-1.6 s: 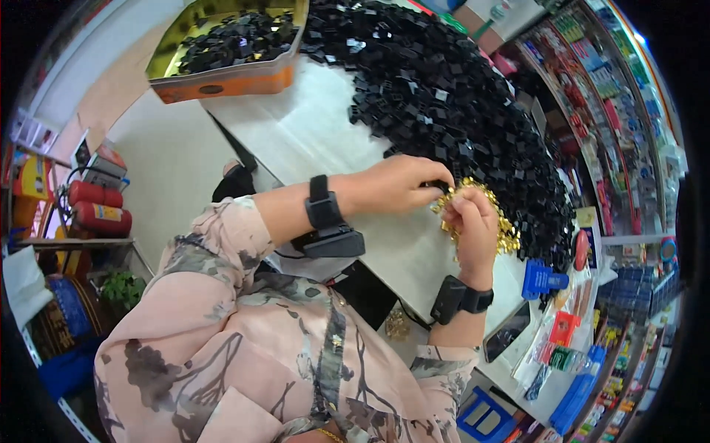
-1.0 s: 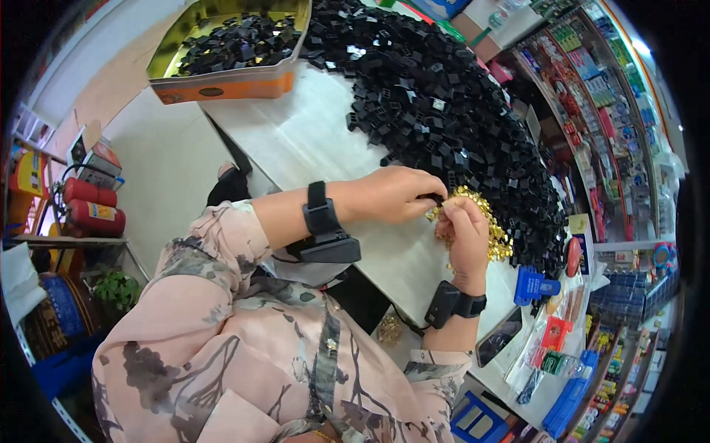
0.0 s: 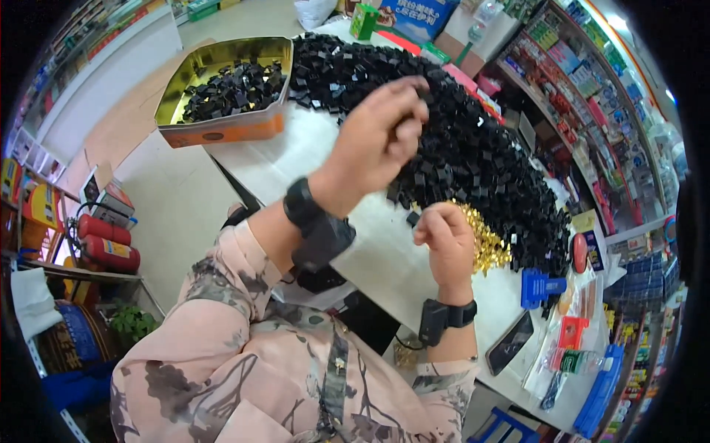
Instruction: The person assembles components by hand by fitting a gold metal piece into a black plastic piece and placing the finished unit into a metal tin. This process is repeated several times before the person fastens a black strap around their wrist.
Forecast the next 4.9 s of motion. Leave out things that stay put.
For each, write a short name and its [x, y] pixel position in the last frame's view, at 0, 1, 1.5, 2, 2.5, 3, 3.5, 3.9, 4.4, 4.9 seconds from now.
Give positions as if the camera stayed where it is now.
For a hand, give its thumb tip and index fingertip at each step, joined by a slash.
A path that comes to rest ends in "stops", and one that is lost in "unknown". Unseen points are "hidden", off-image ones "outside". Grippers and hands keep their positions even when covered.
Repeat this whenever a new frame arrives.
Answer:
black plastic piece: [423, 95] [427, 100] [422, 102] [423, 95] [399, 73] [439, 96] [446, 94] [426, 81] [418, 83] [453, 114]
left hand: [414, 110]/[426, 107] [416, 103]/[426, 96] [412, 105]/[424, 97] [413, 99]/[425, 91] [387, 76]/[399, 68] [425, 101]/[439, 94] [429, 104]/[454, 99] [413, 89]/[443, 84] [401, 85]/[404, 106] [432, 118]/[463, 125]
right hand: [428, 213]/[423, 216] [373, 235]/[374, 226] [375, 237]/[371, 228] [374, 241]/[370, 227] [373, 248]/[375, 240] [376, 249]/[367, 226] [358, 267]/[357, 234] [369, 262]/[367, 239] [367, 263]/[365, 247] [371, 253]/[369, 233]

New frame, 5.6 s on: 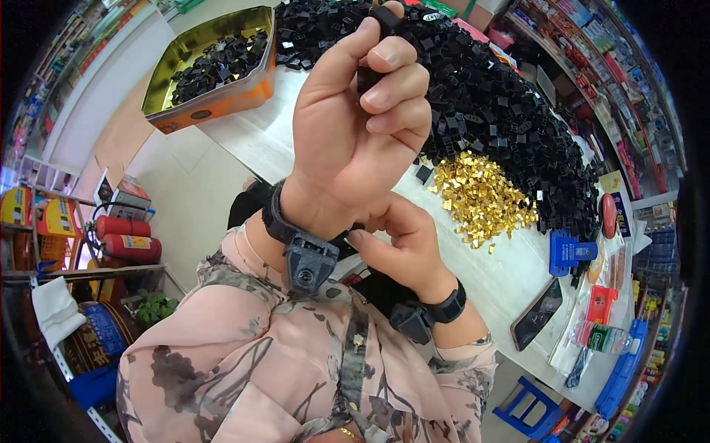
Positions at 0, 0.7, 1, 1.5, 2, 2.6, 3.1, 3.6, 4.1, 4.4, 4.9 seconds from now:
black plastic piece: [385, 17] [346, 5] [355, 9] [399, 19] [406, 38] [370, 33] [369, 50] [369, 51] [356, 44] [364, 39] [373, 36]
left hand: [373, 17]/[396, 36] [325, 13]/[335, 15] [343, 20]/[348, 33] [368, 26]/[379, 48] [374, 41]/[407, 31] [368, 39]/[374, 35] [365, 54]/[369, 50] [361, 56]/[368, 53] [350, 49]/[349, 58] [357, 44]/[357, 50] [358, 41]/[375, 36]
right hand: [356, 239]/[356, 223] [358, 247]/[368, 229] [358, 242]/[368, 225] [353, 241]/[349, 218] [356, 231]/[349, 214] [366, 212]/[361, 202] [342, 209]/[347, 187] [353, 208]/[352, 191] [340, 210]/[340, 196] [341, 214]/[340, 203] [347, 206]/[341, 183]

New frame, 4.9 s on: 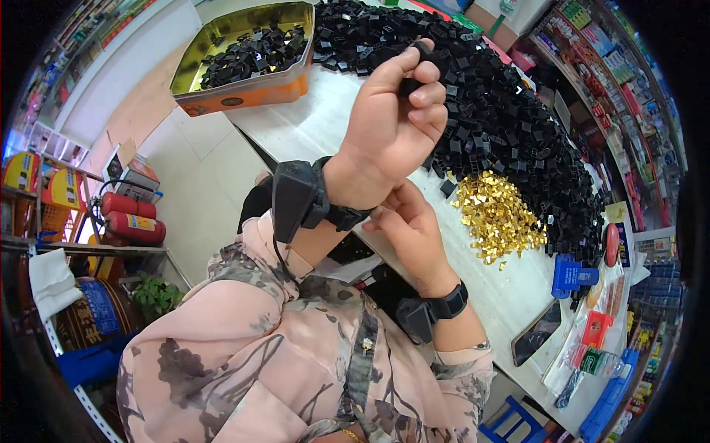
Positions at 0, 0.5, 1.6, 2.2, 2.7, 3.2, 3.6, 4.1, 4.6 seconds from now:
black plastic piece: [423, 50] [437, 49] [386, 14] [379, 11] [551, 164] [526, 142] [513, 132] [502, 124] [448, 84]
small gold metal piece: hidden hidden hidden hidden [566, 171] [538, 146] [524, 134] [512, 125] [458, 81]
left hand: [408, 53]/[425, 50] [425, 54]/[444, 45] [375, 15]/[393, 0] [373, 17]/outside [536, 173]/[563, 141] [511, 195]/[514, 191] [502, 155]/[508, 145] [504, 136]/[507, 122] [454, 93]/[457, 86]
right hand: [374, 210]/[369, 187] [375, 218]/[376, 193] [385, 211]/[389, 197] [384, 217]/[392, 200] [400, 205]/[392, 187] [417, 195]/[408, 198] [406, 195]/[391, 184] [408, 190]/[401, 165] [401, 187]/[394, 161]

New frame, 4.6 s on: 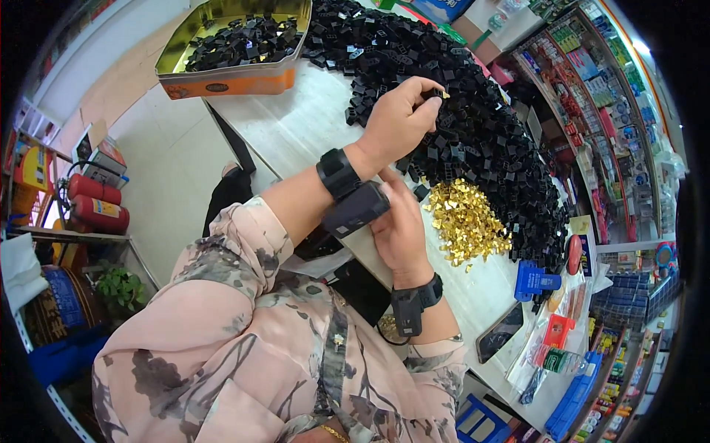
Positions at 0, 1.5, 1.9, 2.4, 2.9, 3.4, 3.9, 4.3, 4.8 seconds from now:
black plastic piece: [435, 95] hidden hidden [405, 130] [395, 173] [387, 171] [406, 184] stops
small gold metal piece: [445, 94] hidden hidden hidden [404, 175] [395, 174] hidden hidden hidden
small gold metal piece: hidden hidden hidden hidden [432, 198] [432, 194] [432, 190] [413, 189] [418, 189]
left hand: [439, 104]/[443, 98] [416, 130]/[425, 117] [408, 134]/[411, 126] [405, 133]/[409, 134] [393, 177]/[404, 173] [394, 184]/[400, 172] [407, 194]/[414, 183] [406, 195]/[416, 191] [402, 193]/[410, 185]
right hand: [380, 189]/[373, 163] [413, 189]/[411, 168] [325, 200]/[321, 176] [420, 191]/[420, 181] [432, 204]/[438, 195] [434, 212]/[438, 208] [439, 197]/[440, 196] [420, 198]/[420, 182] [427, 196]/[425, 186]

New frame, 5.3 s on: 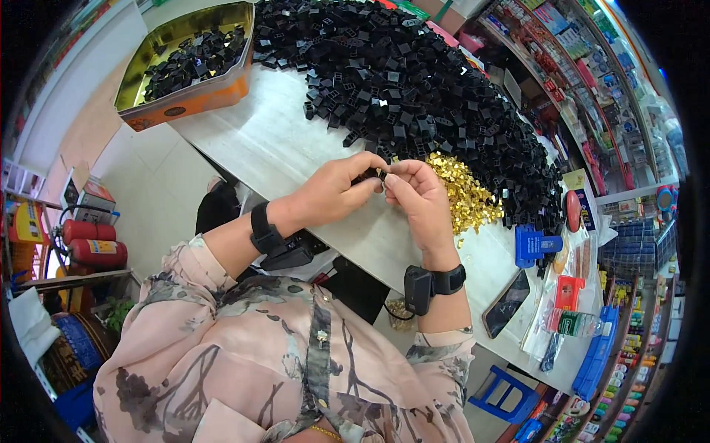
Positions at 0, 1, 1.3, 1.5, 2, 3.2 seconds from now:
black plastic piece: [376, 174] [355, 162] [355, 160] [353, 161] [350, 159] [356, 173]
black plastic piece: hidden [398, 173] [388, 158] [386, 155] [378, 157] [375, 165]
left hand: [375, 184]/[383, 173] [378, 166]/[379, 166] [378, 166]/[383, 161] [375, 163]/[380, 158] [370, 162]/[380, 152] [374, 177]/[383, 162]
right hand: [395, 174]/[392, 172] [398, 183]/[405, 166] [391, 173]/[393, 155] [400, 166]/[403, 149] [396, 165]/[402, 159] [399, 170]/[395, 173]

